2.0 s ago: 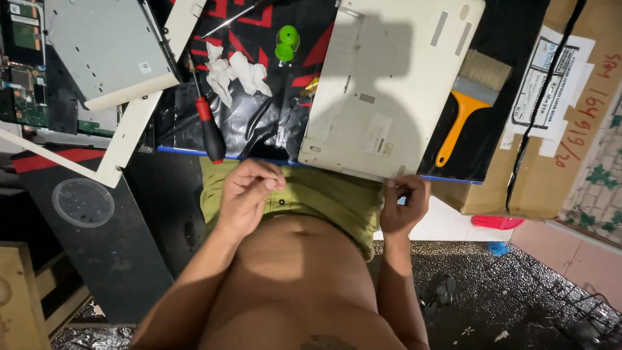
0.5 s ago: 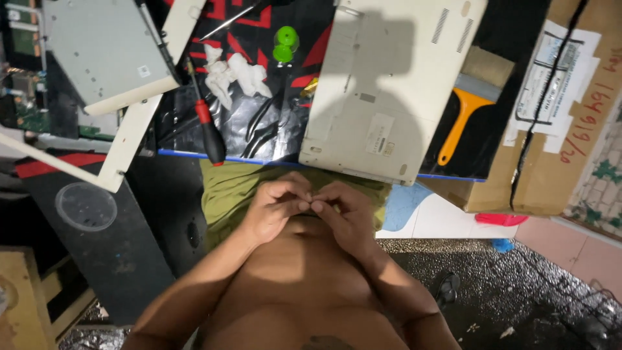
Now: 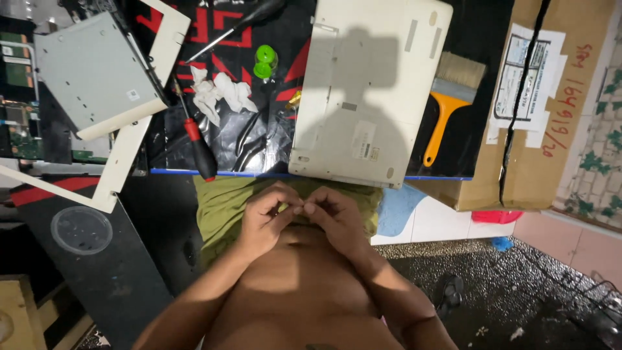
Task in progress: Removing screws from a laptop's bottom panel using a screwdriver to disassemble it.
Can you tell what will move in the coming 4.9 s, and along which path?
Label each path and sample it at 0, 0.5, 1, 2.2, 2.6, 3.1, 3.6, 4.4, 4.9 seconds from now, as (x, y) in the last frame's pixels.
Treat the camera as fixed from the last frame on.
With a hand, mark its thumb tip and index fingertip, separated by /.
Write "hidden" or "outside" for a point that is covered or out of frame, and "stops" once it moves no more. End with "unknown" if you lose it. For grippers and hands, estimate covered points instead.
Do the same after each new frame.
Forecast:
red and black screwdriver: (193, 132) (193, 132) (193, 132) (255, 160) (311, 165) (345, 181) (344, 192) (346, 184) (354, 185)
tiny screw: (302, 203) hidden hidden hidden hidden hidden (270, 172) (272, 175) (289, 176)
left hand: (300, 206)/(300, 204) (259, 186)/(257, 193) (197, 171)/(190, 168) (179, 174)/(172, 170) (221, 160)/(217, 148) (252, 168)/(255, 160) (262, 171)/(266, 163) (269, 178)/(271, 167) (286, 176)/(286, 169)
right hand: (307, 202)/(305, 205) (315, 196)/(312, 190) (294, 204)/(290, 196) (274, 184)/(279, 173) (338, 190)/(335, 171) (389, 206)/(383, 183) (389, 217)/(384, 195) (390, 194)/(378, 182) (397, 191)/(385, 181)

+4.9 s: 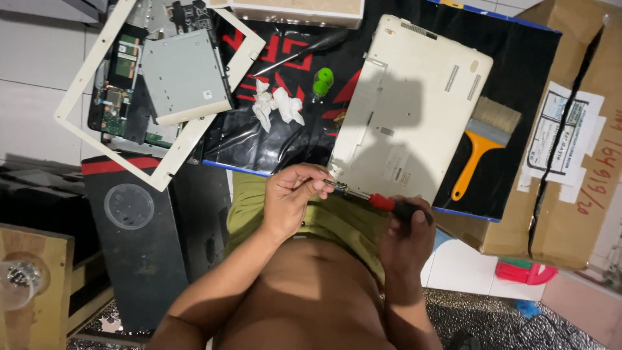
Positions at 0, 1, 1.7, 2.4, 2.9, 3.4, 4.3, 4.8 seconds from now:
red and black screwdriver: (382, 202) (401, 189) (387, 183) (368, 178) (360, 176) (345, 172) (342, 164) (366, 164)
tiny screw: (326, 182) (344, 170) (331, 169) (326, 167) hidden hidden hidden hidden
right hand: (423, 213)/(412, 203) (445, 197)/(448, 194) (422, 188)/(432, 183) (387, 184)/(408, 178) (370, 182)/(391, 175) (341, 184)/(359, 168) (346, 176)/(348, 152) (377, 173)/(392, 151)

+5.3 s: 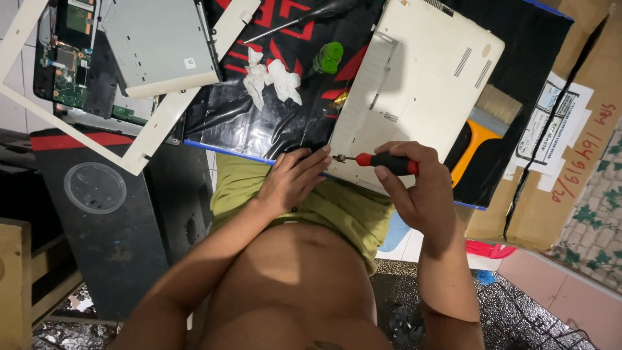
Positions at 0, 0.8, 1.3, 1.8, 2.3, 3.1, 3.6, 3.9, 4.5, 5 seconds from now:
red and black screwdriver: (371, 160) (350, 171) (341, 171) (344, 193) (352, 168) (355, 173) (355, 176) (352, 177) (346, 178) (349, 173)
left hand: (325, 175)/(330, 161) (325, 173)/(330, 161) (309, 174)/(319, 163) (355, 202)/(348, 177) (354, 182)/(357, 157) (357, 174)/(366, 165) (362, 190)/(374, 163) (353, 185)/(360, 164) (348, 211)/(364, 153) (342, 185)/(367, 149)
right hand: (381, 168)/(396, 152) (340, 195)/(343, 184) (331, 206)/(334, 191) (340, 205)/(343, 175) (353, 179)/(354, 157) (378, 186)/(363, 167) (354, 186)/(384, 173) (351, 205)/(358, 172) (338, 199)/(364, 178) (357, 195)/(360, 177)

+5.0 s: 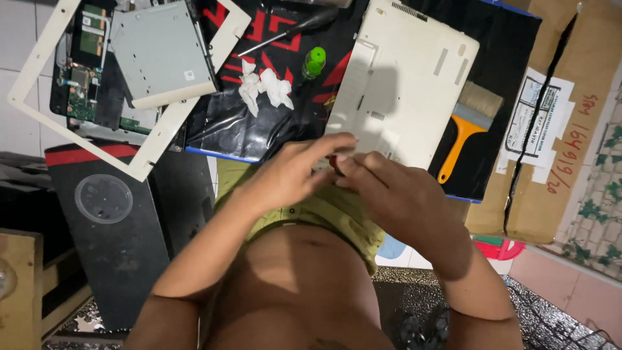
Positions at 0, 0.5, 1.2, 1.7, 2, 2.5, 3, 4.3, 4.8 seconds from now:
red and black screwdriver: (335, 162) (338, 176) (342, 177) (335, 169) (343, 177) (336, 169) (340, 178) (344, 171) (337, 165)
left hand: (332, 177)/(351, 140) (343, 183)/(356, 151) (338, 183)/(351, 159) (323, 176)/(353, 146) (326, 175)/(347, 160) (324, 174)/(349, 148) (324, 177)/(346, 152) (315, 171)/(347, 153) (334, 171)/(353, 144)
right hand: (343, 181)/(343, 163) (326, 189)/(368, 183) (328, 193)/(370, 191) (350, 192)/(338, 176) (330, 193)/(370, 190) (345, 195)/(338, 172) (336, 207)/(340, 172) (325, 189)/(366, 165) (342, 180)/(350, 165)

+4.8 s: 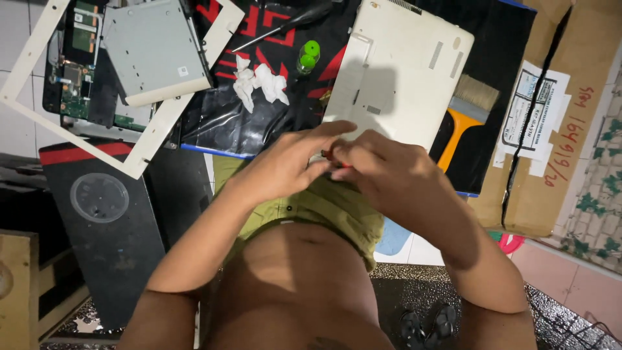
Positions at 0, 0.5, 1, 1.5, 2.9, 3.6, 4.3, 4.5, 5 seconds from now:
red and black screwdriver: (332, 157) (337, 156) (350, 155) (361, 155) (364, 157) (354, 156) (332, 160) (334, 161) (340, 162)
left hand: (330, 164)/(348, 136) (306, 149)/(310, 136) (317, 156)/(322, 142) (317, 155)/(320, 141) (325, 171)/(325, 142) (325, 167)/(323, 141) (323, 172)/(324, 144) (322, 173)/(324, 146) (337, 190)/(332, 148)
right hand: (337, 172)/(346, 157) (328, 169)/(362, 164) (339, 182)/(327, 154) (374, 171)/(388, 158) (378, 161)/(386, 147) (361, 163)/(372, 148) (340, 178)/(341, 154) (344, 170)/(345, 157) (348, 163)/(360, 144)

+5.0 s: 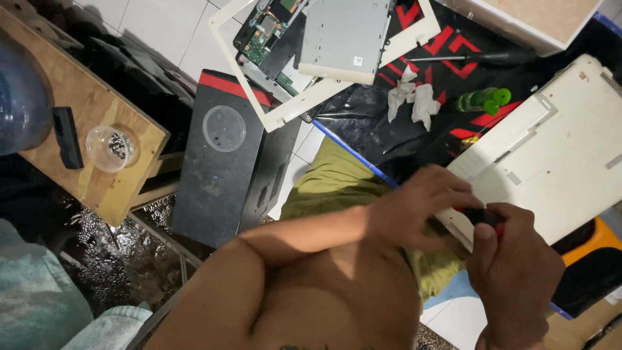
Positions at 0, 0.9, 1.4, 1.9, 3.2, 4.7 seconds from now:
red and black screwdriver: (472, 215) (472, 228) (470, 219) (480, 217) (473, 211) (475, 223)
left hand: (456, 240)/(475, 199) (474, 233)/(484, 220) (462, 231)/(497, 203) (474, 223)/(507, 210) (453, 212)/(485, 202) (450, 216)/(489, 201)
right hand: (482, 221)/(497, 207) (459, 235)/(497, 242) (457, 237)/(479, 226) (480, 250)/(476, 232) (474, 248)/(484, 227) (458, 240)/(501, 230)

